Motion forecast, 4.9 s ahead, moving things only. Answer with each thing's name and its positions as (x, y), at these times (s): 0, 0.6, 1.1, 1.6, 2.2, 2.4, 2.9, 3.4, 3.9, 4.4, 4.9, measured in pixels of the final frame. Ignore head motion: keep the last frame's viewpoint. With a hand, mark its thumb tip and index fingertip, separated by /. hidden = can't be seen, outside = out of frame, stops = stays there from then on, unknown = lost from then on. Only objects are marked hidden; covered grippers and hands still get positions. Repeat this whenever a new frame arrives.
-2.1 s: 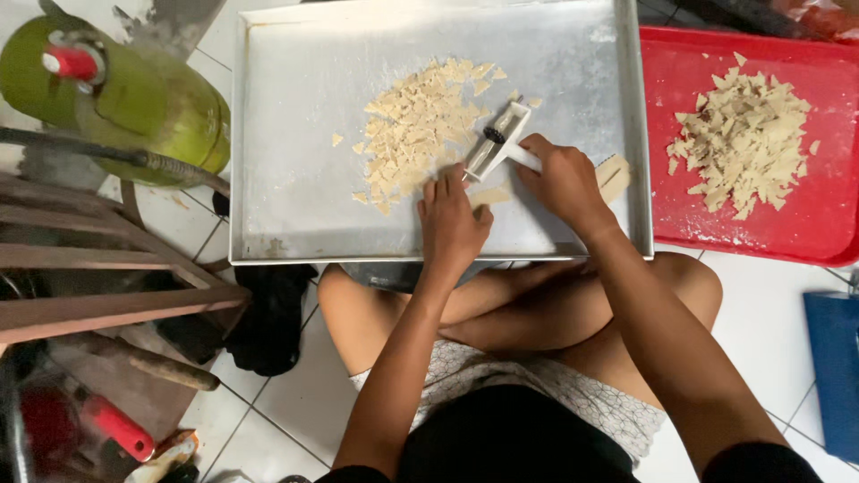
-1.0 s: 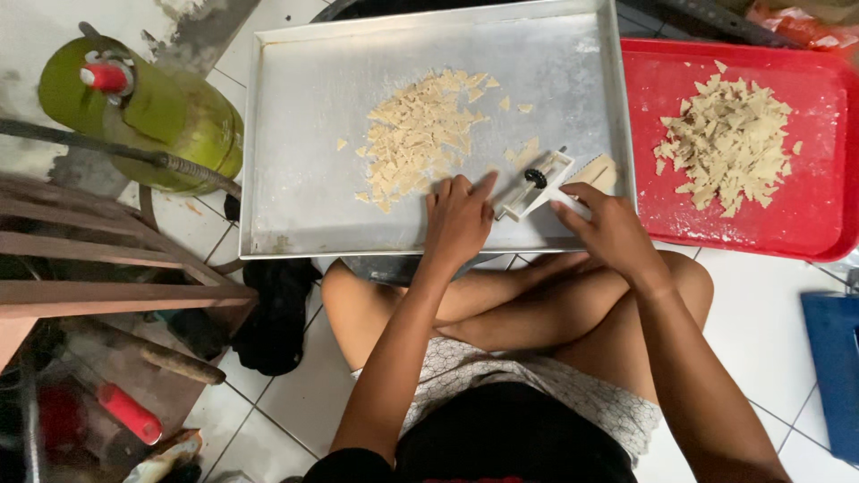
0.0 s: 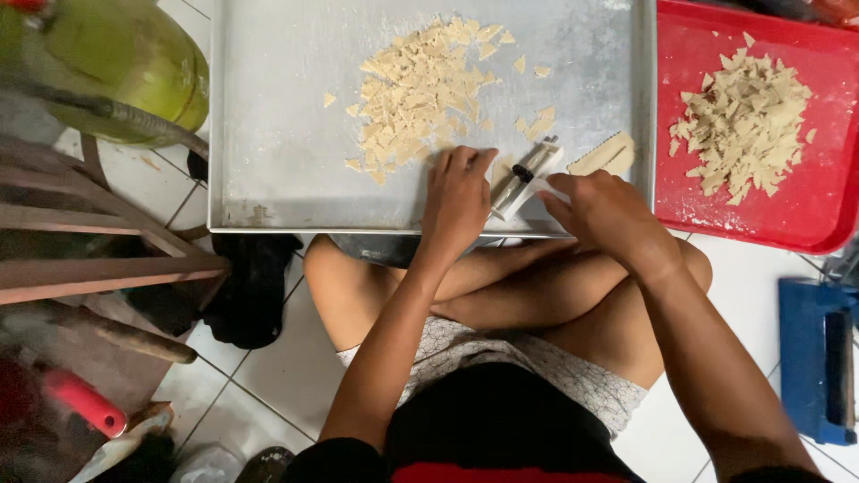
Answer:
white rolling dough cutter: (529, 178) (495, 149) (519, 100) (546, 185) (519, 172) (499, 153) (502, 120) (545, 157) (523, 183) (482, 144) (495, 115)
left hand: (481, 182)/(495, 155) (458, 162)/(469, 139) (476, 171)/(464, 161) (494, 188)/(496, 159) (485, 177)/(497, 158) (467, 166)/(478, 141) (472, 178)/(466, 150) (488, 188)/(489, 160) (487, 180)/(491, 163) (461, 154)/(460, 156) (470, 178)/(453, 144)
right hand: (542, 199)/(548, 188) (508, 171)/(518, 167) (529, 134)/(535, 114) (570, 209)/(564, 193) (531, 192)/(537, 184) (513, 177)/(519, 169) (516, 159)/(528, 133) (567, 182)/(569, 170) (543, 206)/(544, 195) (501, 167)/(504, 167) (503, 147)/(518, 129)

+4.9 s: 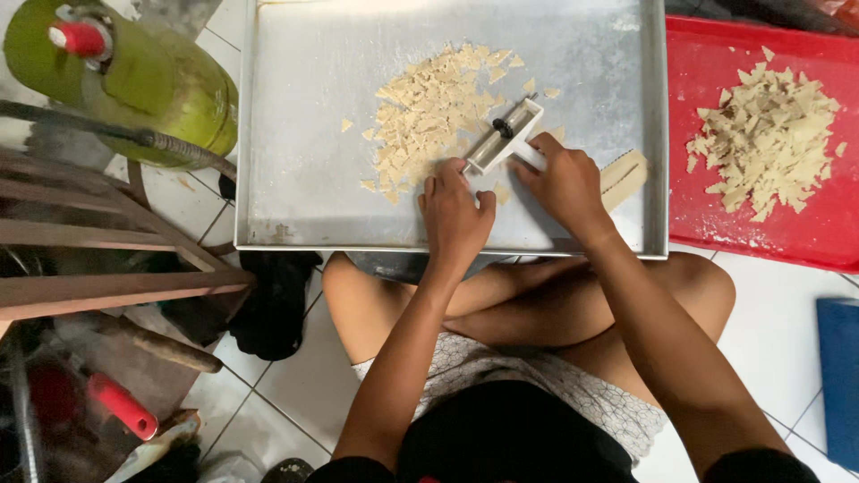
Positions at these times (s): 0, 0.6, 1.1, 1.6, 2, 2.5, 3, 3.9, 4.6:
white rolling dough cutter: (506, 137) (547, 201) (528, 199) (496, 177) (529, 169) (565, 168) (565, 171) (627, 142) (679, 161)
left hand: (481, 198)/(464, 166) (503, 203)/(502, 173) (497, 200)/(497, 181) (461, 183)/(471, 159) (472, 174)/(472, 162) (501, 201)/(504, 189) (480, 185)/(488, 168) (499, 156)/(482, 122) (621, 204)/(612, 184)
right hand: (514, 167)/(529, 150) (575, 218)/(571, 207) (546, 214)/(549, 206) (509, 196)/(518, 191) (547, 183)/(542, 180) (579, 190)/(573, 186) (582, 191)/(578, 187) (637, 167)/(622, 163) (689, 187)/(674, 181)

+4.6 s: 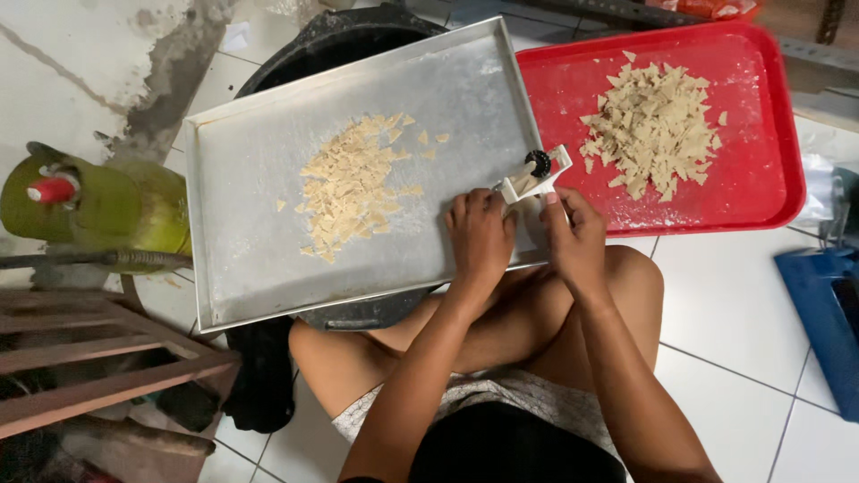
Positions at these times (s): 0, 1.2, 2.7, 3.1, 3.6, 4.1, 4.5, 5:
white rolling dough cutter: (537, 174) (527, 166) (542, 166) (538, 150) (549, 158) (487, 194) (456, 209) (458, 213)
stack of dough strips: hidden (499, 207) (509, 205) (508, 200) (511, 203) (520, 194) stops
narrow dough strip: hidden hidden hidden (471, 234) (462, 239) (454, 244) stops
pile of cut dough pieces: (350, 178) (350, 178) (350, 178) (350, 178) (350, 178) (342, 179) (335, 182) (332, 172)
left hand: (515, 219)/(502, 204) (487, 204)/(480, 185) (487, 240)/(460, 200) (479, 254)/(463, 229) (419, 228)/(418, 230) (381, 238)/(379, 206) (434, 229)/(441, 199) (356, 204)/(343, 175)
right hand: (551, 195)/(540, 192) (509, 207)/(521, 206) (508, 224)/(534, 207) (499, 215)/(528, 198) (514, 216)/(541, 203) (468, 242)/(487, 229) (460, 260)/(464, 233) (460, 252)/(473, 239)

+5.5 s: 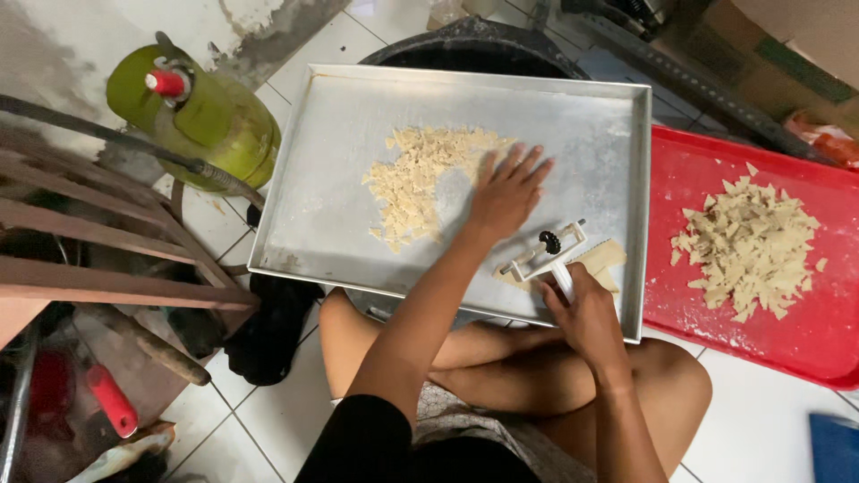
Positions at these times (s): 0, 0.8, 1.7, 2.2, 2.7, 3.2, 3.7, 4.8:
white rolling dough cutter: (549, 252) (526, 256) (547, 211) (547, 221) (545, 258) (531, 262) (524, 241) (537, 208)
narrow dough strip: (507, 276) (507, 276) (504, 240) (501, 243) (506, 243) (512, 243) (514, 246) (503, 249)
left hand: (543, 189)/(552, 159) (458, 237)/(466, 225) (477, 236)/(484, 215) (483, 241)/(478, 211) (486, 238)/(489, 229) (491, 259)/(502, 239) (498, 247)/(502, 235) (503, 271)/(503, 240)
right hand: (544, 288)/(556, 283) (526, 295)/(541, 279) (534, 241)/(549, 246) (553, 246)/(549, 254) (552, 283)/(558, 270) (536, 282)/(548, 279) (527, 261)/(541, 260) (549, 228)/(553, 220)

